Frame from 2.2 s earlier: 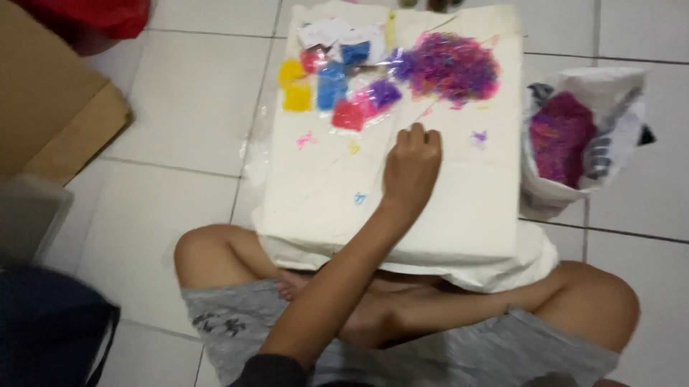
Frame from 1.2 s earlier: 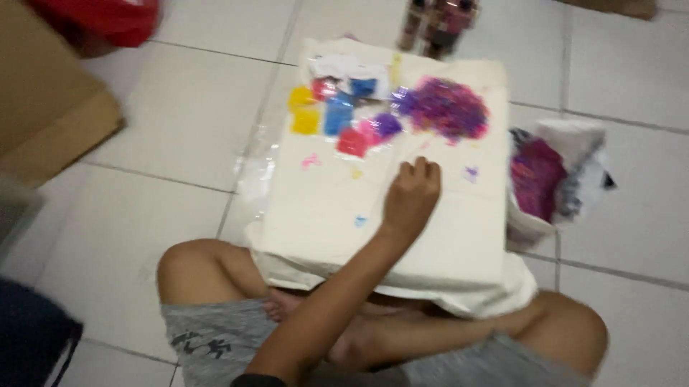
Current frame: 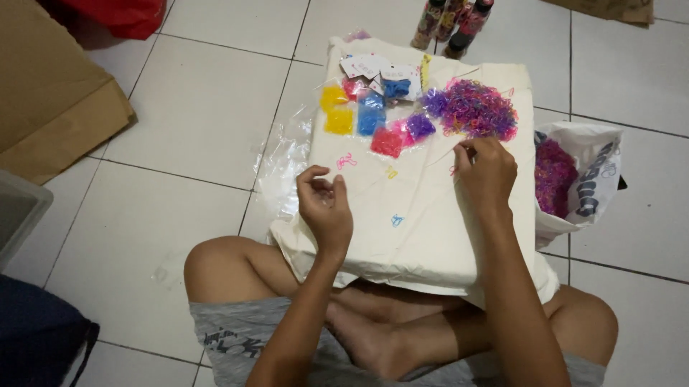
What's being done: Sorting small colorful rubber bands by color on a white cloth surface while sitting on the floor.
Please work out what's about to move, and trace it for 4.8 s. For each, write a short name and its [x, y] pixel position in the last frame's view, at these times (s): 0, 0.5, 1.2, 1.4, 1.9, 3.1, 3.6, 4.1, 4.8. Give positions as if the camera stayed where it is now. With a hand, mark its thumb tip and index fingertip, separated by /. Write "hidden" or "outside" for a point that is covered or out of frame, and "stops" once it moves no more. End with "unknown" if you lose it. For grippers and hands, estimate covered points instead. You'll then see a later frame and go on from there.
pink rubber band: [450, 144] [432, 155] [395, 180] [352, 153] [346, 149] hidden hidden hidden hidden
red rubber band: hidden hidden hidden hidden [480, 141] [473, 148] [473, 148] [466, 147] hidden
left hand: [339, 179]/[326, 172] [355, 173]/[346, 157] [394, 178]/[394, 178] [350, 152]/[351, 154] [340, 149]/[340, 144] [342, 153]/[337, 136] stops
right hand: [459, 149]/[461, 148] [427, 153]/[428, 155] [395, 178]/[400, 177] [459, 141]/[457, 142] [486, 147]/[487, 144] [485, 156]/[484, 155] [478, 149]/[481, 147] [465, 148]/[466, 145] [461, 130]/[461, 128]

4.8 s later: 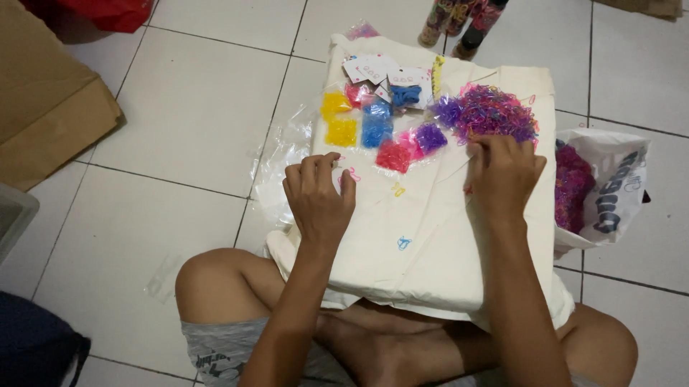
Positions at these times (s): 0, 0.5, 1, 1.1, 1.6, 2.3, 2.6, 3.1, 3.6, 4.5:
left hand: [343, 172]/[338, 157] [343, 173]/[339, 158] [342, 173]/[339, 160] [342, 173]/[339, 160] [343, 172]/[338, 159] [401, 201]/[404, 184] [401, 203]/[409, 187] [398, 204]/[405, 185] [397, 201]/[402, 182] [389, 187]/[388, 170]
right hand: [474, 147]/[475, 146] [489, 167]/[491, 163] [483, 184]/[476, 180] [484, 189]/[476, 176] [470, 174]/[474, 174] [506, 164]/[510, 157] [498, 161]/[513, 151] [519, 157]/[521, 153] [516, 163]/[523, 154] [457, 189]/[463, 177]

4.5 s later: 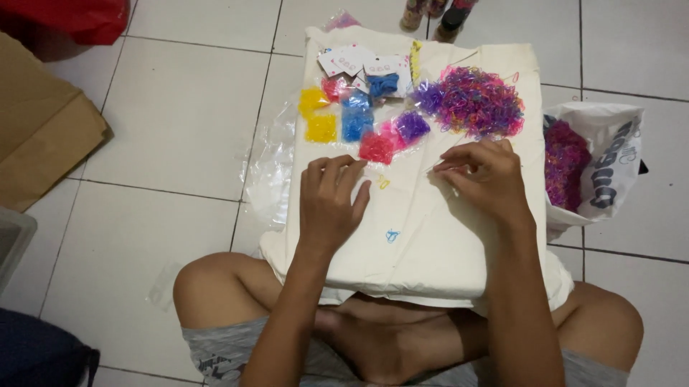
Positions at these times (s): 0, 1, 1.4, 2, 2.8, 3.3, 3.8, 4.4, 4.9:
yellow rubber band: hidden [507, 147] [507, 147] [507, 147] [507, 147] [504, 147] [387, 186] hidden hidden
left hand: [368, 179]/[365, 162] [304, 176]/[289, 153] [306, 176]/[292, 151] [308, 175]/[295, 155] [369, 192]/[368, 180] [360, 184]/[362, 176] [326, 170]/[326, 167] [332, 176]/[332, 168] [331, 176]/[334, 174]
right hand: [438, 175]/[441, 162] [519, 150]/[532, 140] [508, 177]/[513, 165] [472, 153]/[476, 155] [507, 161]/[509, 152] [507, 155]/[507, 152] [399, 182]/[394, 183] [459, 167]/[450, 167] [489, 179]/[483, 173]

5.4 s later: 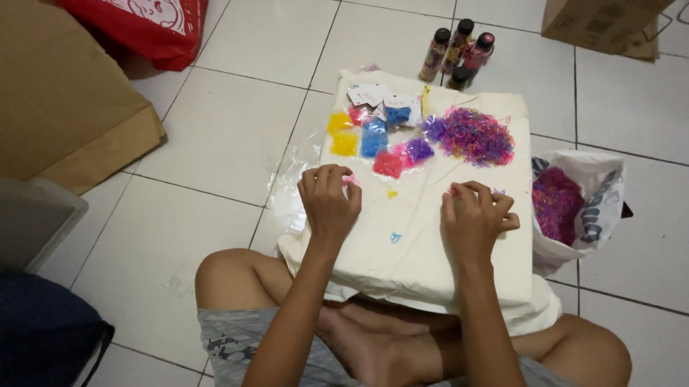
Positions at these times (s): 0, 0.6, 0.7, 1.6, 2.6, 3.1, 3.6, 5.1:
left hand: [348, 183]/[350, 175] [351, 182]/[352, 175] [351, 182]/[352, 175] [360, 186]/[354, 171] [369, 188]/[349, 162] stops
right hand: [447, 195]/[454, 188] [451, 199]/[469, 185] [450, 200]/[469, 186] [459, 205]/[469, 197] [490, 208]/[490, 196] [510, 171]/[521, 161] [503, 167]/[507, 164] [477, 168]/[482, 143]

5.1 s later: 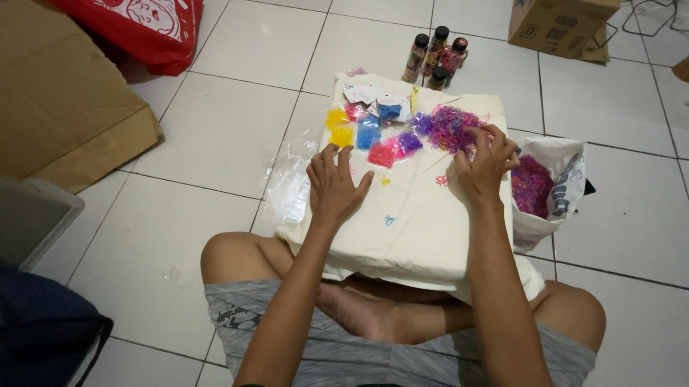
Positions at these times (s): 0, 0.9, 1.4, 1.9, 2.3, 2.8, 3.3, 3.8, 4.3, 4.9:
pink rubber band: hidden hidden hidden hidden hidden hidden hidden [487, 152] [491, 156] [391, 188]
left hand: [370, 173]/[351, 152] [369, 173]/[350, 151] [369, 174]/[350, 151] [368, 173]/[349, 151] [341, 155]/[333, 143] [317, 155]/[309, 146] [342, 163]/[338, 152] [342, 163]/[335, 152] [340, 163]/[333, 151] [390, 187]/[387, 183]
right hand: [460, 154]/[463, 133] [470, 158]/[474, 153] [483, 158]/[483, 154] [493, 160]/[492, 154] [490, 169]/[488, 163] [431, 190]/[428, 190] [455, 191]/[450, 184] [486, 157]/[490, 154] [493, 160]/[491, 159] [395, 189]/[397, 188]

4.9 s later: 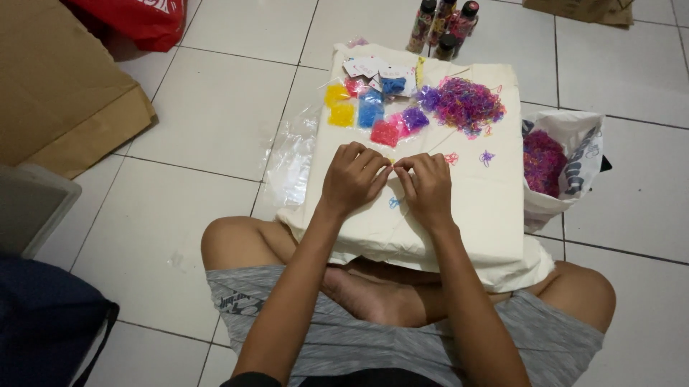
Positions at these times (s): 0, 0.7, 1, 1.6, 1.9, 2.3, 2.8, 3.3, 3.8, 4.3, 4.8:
pink rubber band: [392, 167] [345, 142] [345, 147] [391, 169] [391, 169] [350, 149] [343, 149] hidden hidden hidden hidden
left hand: [392, 166]/[388, 161] [340, 140]/[340, 142] [345, 147]/[344, 146] [387, 170]/[386, 168] [389, 171]/[387, 164] [347, 147]/[348, 150] [343, 150]/[341, 145] [371, 160]/[368, 148] [365, 156]/[363, 144] [364, 157]/[361, 144] [315, 141]/[312, 129]
right hand: [396, 168]/[398, 167] [425, 154]/[422, 155] [436, 157]/[433, 158] [392, 171]/[393, 171] [394, 170]/[394, 170] [422, 161]/[419, 157] [446, 165]/[445, 158] [496, 165]/[499, 144] [490, 147]/[489, 141] [483, 134]/[485, 135] [481, 141]/[479, 143]

